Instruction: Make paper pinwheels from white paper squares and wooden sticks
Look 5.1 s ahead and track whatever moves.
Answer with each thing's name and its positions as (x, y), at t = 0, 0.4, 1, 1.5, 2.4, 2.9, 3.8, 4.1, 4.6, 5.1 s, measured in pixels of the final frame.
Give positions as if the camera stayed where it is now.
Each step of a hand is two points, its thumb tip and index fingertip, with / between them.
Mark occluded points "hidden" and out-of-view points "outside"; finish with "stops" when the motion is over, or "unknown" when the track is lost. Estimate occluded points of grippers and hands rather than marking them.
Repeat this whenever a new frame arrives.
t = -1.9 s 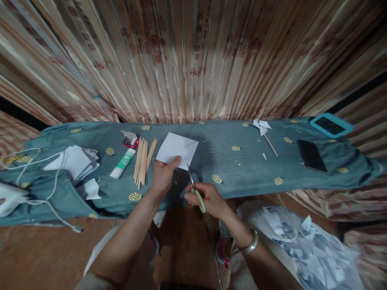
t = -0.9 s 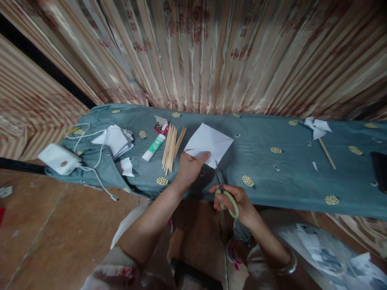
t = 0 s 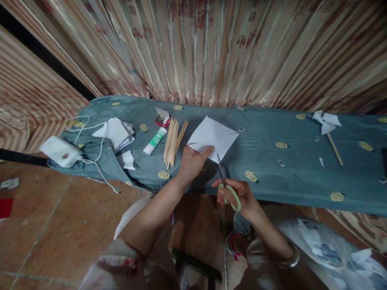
white paper square with diagonal cuts: (213, 139) (213, 139) (213, 139) (214, 140) (215, 141) (217, 144) (220, 145) (220, 145) (220, 145) (210, 140)
scissors with light green handles: (225, 186) (226, 186) (225, 186) (226, 186) (226, 184) (227, 184) (228, 183) (227, 183) (228, 183) (238, 182)
left hand: (214, 147)/(212, 150) (215, 148)/(212, 148) (215, 148)/(211, 151) (215, 148)/(212, 149) (217, 151)/(215, 151) (219, 153)/(217, 151) (220, 156)/(219, 150) (219, 156)/(218, 150) (220, 156)/(217, 151) (211, 149)/(209, 146)
right hand: (216, 189)/(213, 190) (216, 190)/(214, 189) (215, 190)/(214, 190) (216, 189)/(214, 188) (215, 189)/(215, 188) (216, 187)/(217, 186) (217, 187)/(217, 187) (216, 187)/(218, 188) (216, 187)/(218, 188) (230, 187)/(234, 182)

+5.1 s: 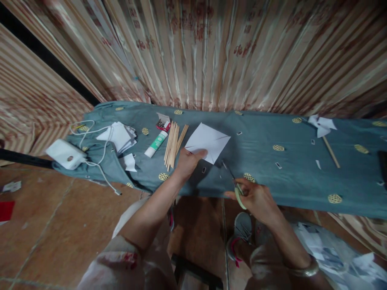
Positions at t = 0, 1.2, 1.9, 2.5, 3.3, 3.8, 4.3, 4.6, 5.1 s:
white paper square with diagonal cuts: (208, 143) (213, 157) stops
scissors with light green handles: (236, 184) (248, 160) (251, 163) stops
green and white glue tube: (157, 143) (157, 143) (157, 135) (220, 155) (234, 148) (233, 146) (226, 147) stops
white glue cap: (149, 153) (149, 153) (147, 147) (199, 162) (162, 140) stops
left hand: (209, 151)/(207, 148) (184, 144)/(184, 142) (158, 144)/(156, 141) (211, 165)/(203, 162) (168, 140)/(165, 134) (216, 179)/(219, 164) stops
right hand: (228, 189)/(233, 184) (250, 162)/(252, 159) (234, 160)/(232, 156) (218, 156)/(214, 157) (233, 148)/(231, 149) (222, 150)/(225, 149) (215, 155)/(219, 150) stops

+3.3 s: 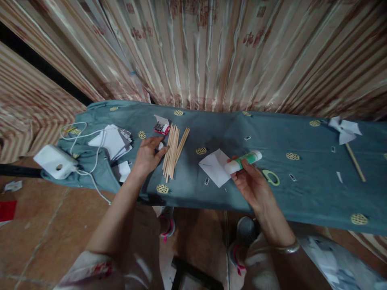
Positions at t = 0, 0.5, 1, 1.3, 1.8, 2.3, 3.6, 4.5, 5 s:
green and white glue tube: (244, 161) (243, 158) (233, 158) (231, 160) (232, 158) (230, 157) (230, 162) (232, 158) (229, 157)
left hand: (167, 147)/(164, 138) (221, 193)/(225, 176) stops
right hand: (242, 160)/(240, 160) (230, 162)/(232, 160) (220, 166)/(225, 159) (218, 168)/(223, 162) (219, 167)/(225, 160) (218, 166)/(225, 161) (218, 171)/(224, 166) (220, 167)/(226, 160) (217, 166)/(222, 160)

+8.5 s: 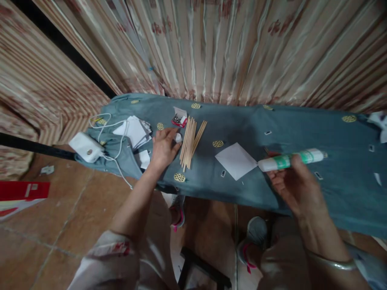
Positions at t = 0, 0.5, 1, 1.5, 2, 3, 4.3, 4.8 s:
green and white glue tube: (293, 160) (277, 166) (275, 166) (276, 167) (272, 166) (250, 169) (167, 144) (167, 144)
white glue cap: (178, 138) (215, 158) (243, 168) (244, 168) (239, 168) (229, 175) (158, 153) (158, 153)
left hand: (182, 142)/(179, 130) (218, 166)/(214, 154) (248, 176)/(243, 165) (250, 177)/(243, 165) (244, 179)/(238, 165) (242, 186)/(241, 170) (231, 175)/(236, 168) (231, 172)/(233, 169)
right hand: (293, 154)/(280, 156) (288, 166)/(280, 163) (288, 166)/(285, 169) (286, 166)/(282, 168) (279, 166)/(275, 166) (252, 169)/(248, 170) (252, 177)/(242, 164) (251, 174)/(244, 164)

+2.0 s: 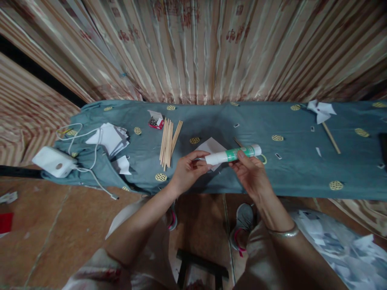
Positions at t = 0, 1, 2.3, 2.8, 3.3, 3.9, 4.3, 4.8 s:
white paper square with diagonal cuts: (211, 151) (211, 151) (213, 152) (212, 152) (213, 159) stops
green and white glue tube: (237, 154) (220, 160) (146, 148) stops
white glue cap: (210, 160) (202, 167) (137, 158) stops
left hand: (213, 168)/(209, 157) (212, 174)/(211, 160) (207, 168)/(211, 161) (207, 165)/(209, 163) (212, 174)/(213, 173) (211, 174)/(215, 171) stops
right hand: (238, 152)/(238, 153) (218, 158)/(217, 160) (225, 166)/(216, 157) (224, 164)/(217, 156) (220, 174)/(218, 170) (218, 169)/(218, 170) stops

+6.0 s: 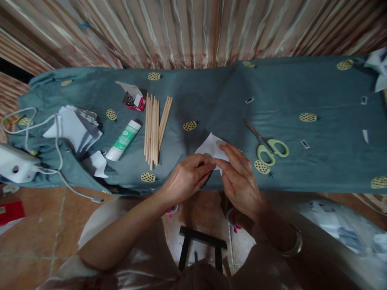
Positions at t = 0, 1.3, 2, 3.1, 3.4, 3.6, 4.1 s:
white paper square with diagonal cuts: (213, 152) (205, 152) (213, 156) stops
left hand: (212, 172)/(216, 169) (210, 172)/(209, 170) (209, 183)/(217, 176) (209, 179)/(216, 174) stops
right hand: (227, 172)/(210, 162) (233, 171)/(220, 161) (220, 171)/(215, 172) (217, 166)/(217, 168) (217, 167)/(217, 169) (220, 168)/(219, 170) (220, 170)/(212, 165)

